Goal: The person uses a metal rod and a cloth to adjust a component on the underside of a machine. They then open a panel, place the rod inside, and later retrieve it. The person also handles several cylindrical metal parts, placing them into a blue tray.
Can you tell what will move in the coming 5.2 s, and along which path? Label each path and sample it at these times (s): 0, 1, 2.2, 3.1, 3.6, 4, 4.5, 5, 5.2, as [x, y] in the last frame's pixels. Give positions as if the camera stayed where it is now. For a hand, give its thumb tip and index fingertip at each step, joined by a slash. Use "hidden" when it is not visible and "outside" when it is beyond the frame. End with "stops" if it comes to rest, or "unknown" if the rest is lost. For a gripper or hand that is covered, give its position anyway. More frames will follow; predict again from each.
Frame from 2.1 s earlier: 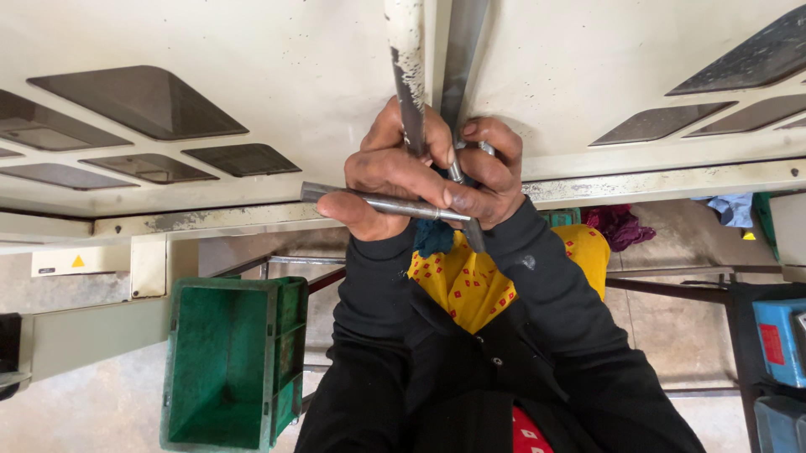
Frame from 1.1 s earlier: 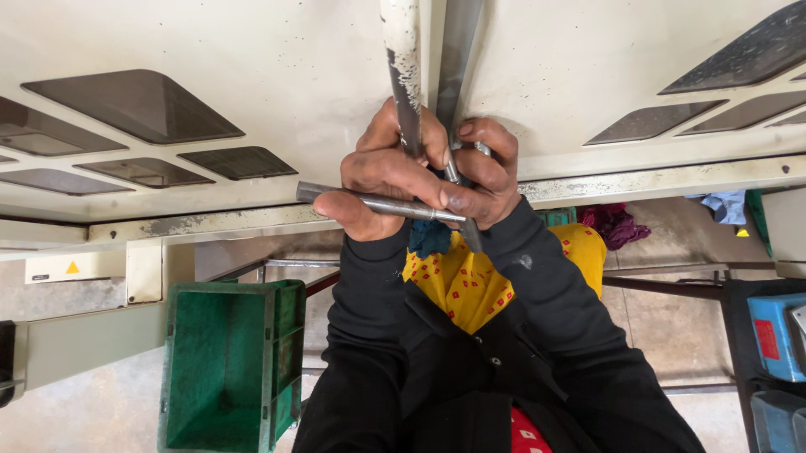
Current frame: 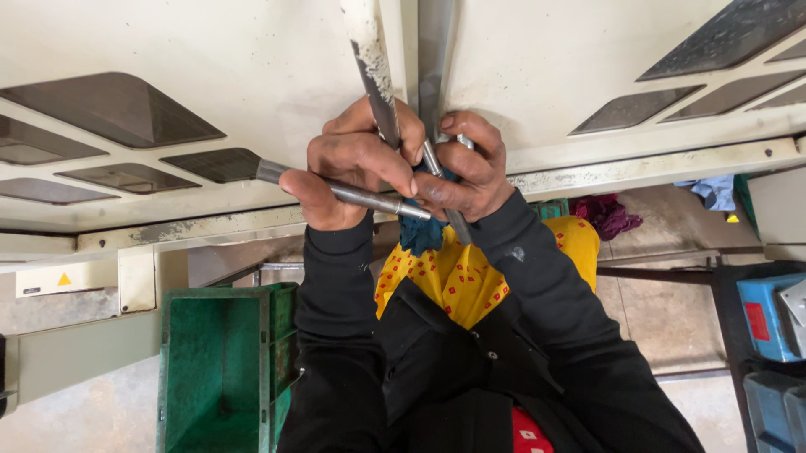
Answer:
stepped steel rod: [344, 191] [316, 203] [314, 202] [311, 201] [312, 202] [318, 199] [320, 191] [307, 198] [314, 198]
cream sliding machine door with windows and handle: [217, 109] [160, 108] [162, 120] [160, 118] [157, 118] [164, 110] [168, 94] [158, 109] [167, 116]
left hand: [267, 186]/[407, 187] [224, 216]/[359, 191] [227, 222]/[354, 191] [227, 224]/[349, 191] [230, 223]/[352, 189] [234, 219]/[356, 188] [240, 209]/[358, 181] [232, 215]/[345, 186] [241, 223]/[346, 184]

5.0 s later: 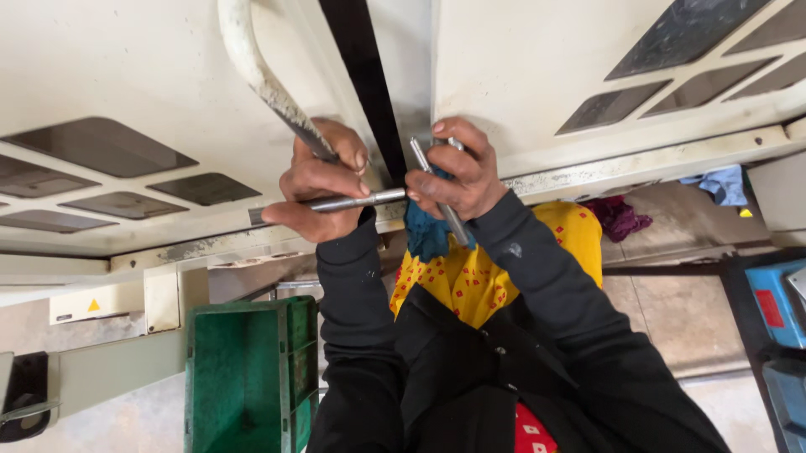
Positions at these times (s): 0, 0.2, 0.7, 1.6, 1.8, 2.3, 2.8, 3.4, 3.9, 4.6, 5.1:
stepped steel rod: [327, 205] [334, 205] [334, 204] [338, 195] [333, 191] [341, 196] [334, 206] [339, 204] [338, 201] stops
steel rod: [438, 191] [441, 190] [439, 199] [459, 170] [458, 162] [455, 176] [446, 188] stops
teal cloth: [427, 232] [437, 228] [440, 233] [420, 208] [416, 202] [418, 212] [419, 226] [425, 223] stops
cream sliding machine door with windows and handle: [189, 132] [197, 137] [202, 137] [149, 115] [158, 113] [152, 113] [163, 138] [174, 135] [177, 132] stops
left hand: [260, 226]/[361, 192] [269, 233]/[362, 190] [273, 228]/[354, 192] [285, 215]/[394, 174] [286, 207]/[396, 173] [290, 212]/[398, 174] [265, 223]/[374, 186] [270, 227]/[375, 184] [271, 227]/[376, 183] [271, 223]/[376, 182] [273, 219]/[377, 181]
right hand: [405, 184]/[415, 180] [407, 183]/[416, 179] [405, 191]/[412, 190] [420, 169]/[428, 157] [418, 165]/[428, 152] [416, 172]/[425, 164] [409, 188]/[411, 174] [410, 185]/[414, 174] stops

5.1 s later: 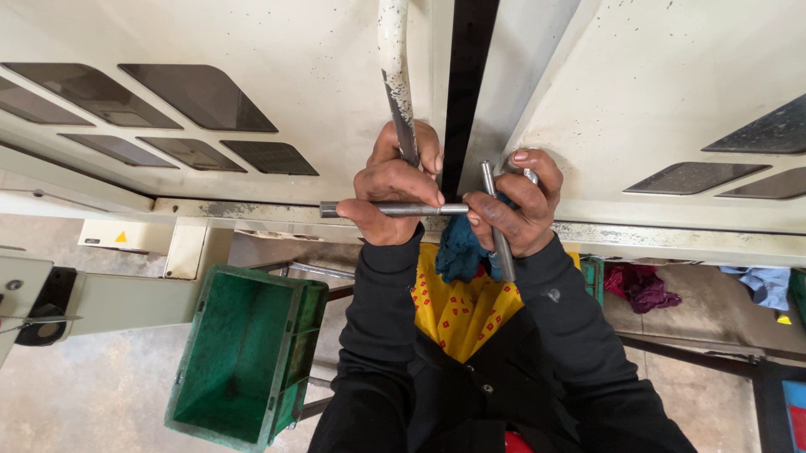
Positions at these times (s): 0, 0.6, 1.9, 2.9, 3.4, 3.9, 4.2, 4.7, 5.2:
stepped steel rod: [394, 209] [397, 209] [377, 202] [364, 194] [353, 195] [358, 194] [361, 194] [364, 224] [362, 194]
cream sliding machine door with windows and handle: [268, 103] [270, 102] [278, 101] [284, 95] [262, 89] [258, 87] [259, 86] [266, 88] [252, 97]
left hand: [330, 214]/[435, 203] [333, 211]/[439, 202] [302, 185]/[424, 203] [292, 175]/[404, 200] [276, 184]/[388, 197] [283, 186]/[390, 193] [281, 187]/[393, 190] [279, 218]/[416, 124] [264, 192]/[414, 156]
right hand: [462, 210]/[468, 200] [465, 209]/[470, 198] [466, 206]/[473, 199] [473, 206]/[480, 201] stops

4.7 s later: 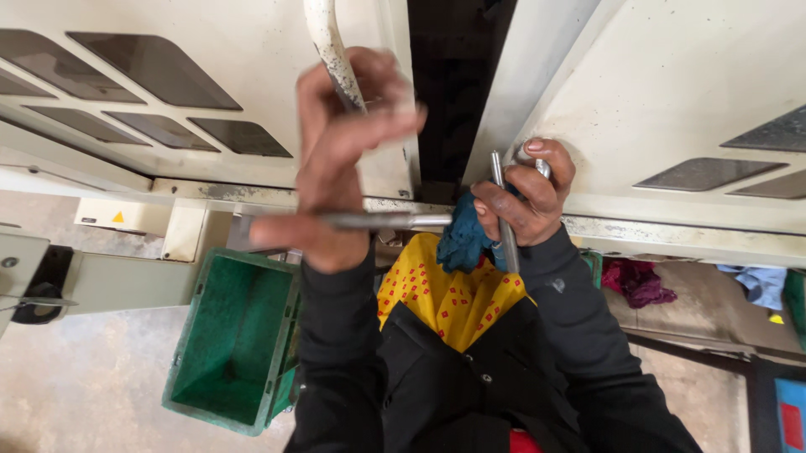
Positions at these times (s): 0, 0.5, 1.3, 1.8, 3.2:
stepped steel rod: [346, 223] [346, 191] [348, 182] [349, 179] [257, 170]
cream sliding machine door with windows and handle: [234, 83] [223, 93] [231, 81] [233, 80] [150, 83]
left hand: [254, 220]/[400, 115] [243, 192]/[399, 149] [247, 186]/[400, 152] [248, 180]/[398, 152] [164, 193]/[281, 138]
right hand: [470, 196]/[476, 191] [471, 193]/[477, 190] [469, 191]/[477, 187] [468, 191]/[477, 187] [489, 180]/[492, 178]

